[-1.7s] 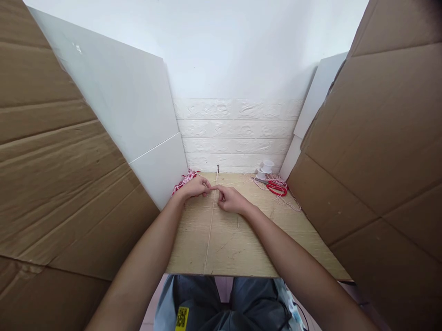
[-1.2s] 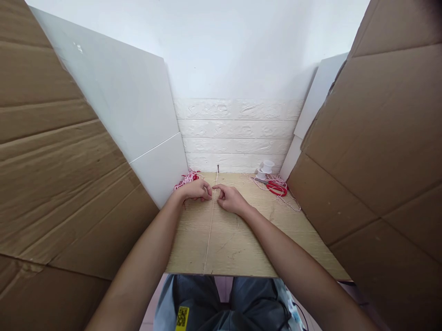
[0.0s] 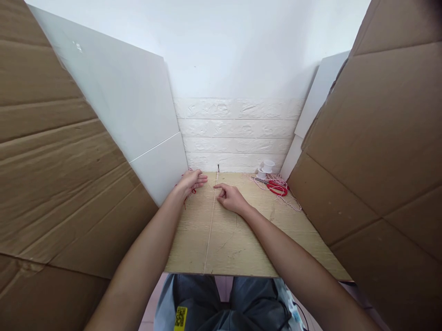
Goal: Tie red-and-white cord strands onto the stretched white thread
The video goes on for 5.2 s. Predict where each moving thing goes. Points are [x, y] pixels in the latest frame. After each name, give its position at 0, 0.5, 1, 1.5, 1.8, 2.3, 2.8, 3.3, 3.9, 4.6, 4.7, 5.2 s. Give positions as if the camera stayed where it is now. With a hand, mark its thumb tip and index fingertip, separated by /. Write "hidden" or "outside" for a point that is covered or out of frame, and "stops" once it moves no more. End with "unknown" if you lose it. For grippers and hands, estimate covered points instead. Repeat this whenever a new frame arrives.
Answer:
left hand: [203, 173]/[203, 175] [204, 172]/[203, 172] [207, 180]/[204, 183] [213, 197]/[215, 196] [212, 197]/[213, 197] [205, 175]/[202, 178] [196, 167]/[196, 166] [194, 164]/[193, 164] [208, 183]/[201, 185] [208, 204]/[207, 198] [209, 201]/[207, 198] [209, 188]/[206, 188]
right hand: [219, 199]/[213, 188] [221, 200]/[214, 188] [221, 199]/[214, 188] [221, 199]/[213, 189] [220, 199]/[213, 188] [221, 199]/[213, 188] [220, 199]/[214, 189] [222, 199]/[214, 187] [223, 199]/[217, 185] [222, 199]/[228, 199] [223, 199]/[228, 200] [224, 191]/[227, 192]

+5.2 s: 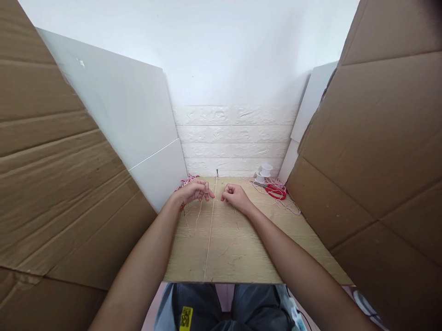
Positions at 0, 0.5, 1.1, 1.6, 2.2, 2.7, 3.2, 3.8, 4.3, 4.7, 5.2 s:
left hand: [208, 193]/[205, 193] [213, 191]/[211, 192] [211, 203]/[209, 204] [207, 199]/[206, 202] [211, 199]/[208, 201] [217, 200]/[213, 206] [215, 201]/[215, 198] [217, 201]/[215, 201] [218, 201]/[215, 201] [216, 201]/[214, 202] [212, 201]/[211, 202]
right hand: [224, 196]/[226, 196] [219, 200]/[219, 198] [222, 201]/[221, 203] [225, 200]/[225, 202] [220, 201]/[215, 194] [215, 203]/[213, 200] [216, 201]/[215, 202] [218, 199]/[216, 197] [221, 198]/[218, 196] [219, 198]/[218, 199] [222, 198]/[221, 199]

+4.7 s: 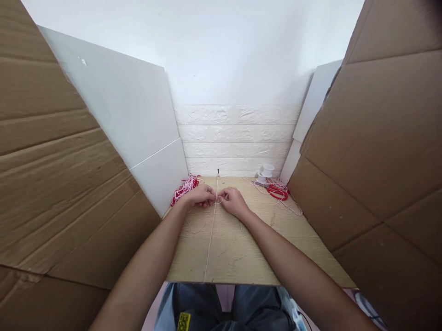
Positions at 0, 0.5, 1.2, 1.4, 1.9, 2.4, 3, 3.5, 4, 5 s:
thin pale pink cord strand: [217, 200] [217, 200] [217, 193] [217, 191] stops
left hand: [217, 201]/[215, 201] [213, 201]/[212, 202] [205, 196]/[205, 197] [205, 192]/[207, 191] [213, 191]/[216, 191] [212, 192]/[215, 193] stops
right hand: [219, 198]/[219, 199] [223, 198]/[222, 199] [231, 194]/[227, 194] [234, 197]/[226, 190] [221, 190]/[218, 189] [222, 191]/[221, 192] [221, 190]/[219, 192] [221, 190]/[219, 191] [223, 189]/[222, 192] [225, 187]/[225, 191]

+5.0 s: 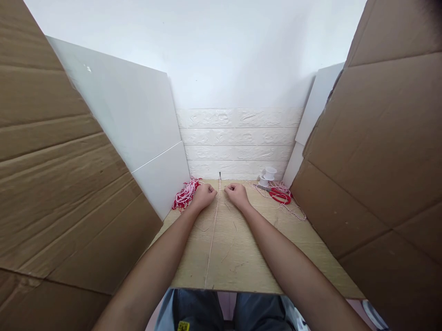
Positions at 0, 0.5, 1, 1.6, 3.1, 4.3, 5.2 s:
left hand: [214, 192]/[214, 194] [216, 188]/[209, 195] [216, 182]/[210, 190] [214, 185]/[212, 189] [220, 187]/[217, 194] unknown
right hand: [227, 190]/[227, 194] [225, 188]/[224, 192] [244, 185]/[245, 190] [224, 199]/[222, 201] [214, 215]/[205, 198] [222, 197]/[217, 198] [247, 187]/[246, 201]

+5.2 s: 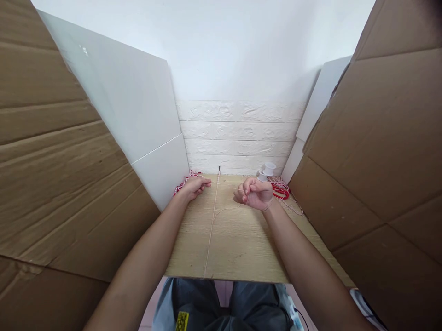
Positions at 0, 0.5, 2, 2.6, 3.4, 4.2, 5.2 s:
thin pale pink cord strand: [220, 191] [220, 198] [220, 199] [219, 203] [218, 200] stops
left hand: [212, 181]/[208, 183] [213, 186]/[209, 189] [214, 188]/[210, 191] [214, 188]/[211, 190] [214, 191]/[213, 191] [215, 198]/[216, 196] [216, 200]/[215, 200]
right hand: [247, 181]/[245, 195] [233, 214]/[233, 223] [232, 205]/[232, 206] [228, 210]/[230, 213] [225, 206]/[225, 208] [222, 201]/[223, 204] [219, 200]/[222, 203]

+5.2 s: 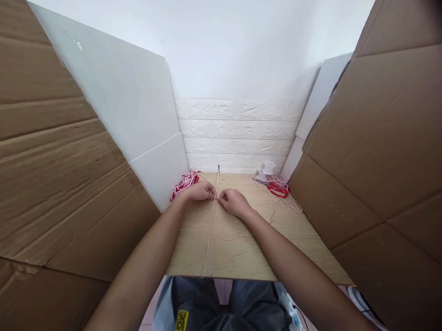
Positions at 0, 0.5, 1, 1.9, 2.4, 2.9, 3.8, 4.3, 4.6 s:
left hand: [215, 199]/[214, 199] [211, 182]/[207, 187] unknown
right hand: [219, 199]/[221, 202] [219, 201]/[221, 203] [219, 201]/[221, 203] [218, 201]/[220, 202] [218, 200]/[220, 202] [221, 200]/[221, 202] [221, 199]/[223, 195] [226, 196]/[227, 197] [227, 192]/[225, 186]

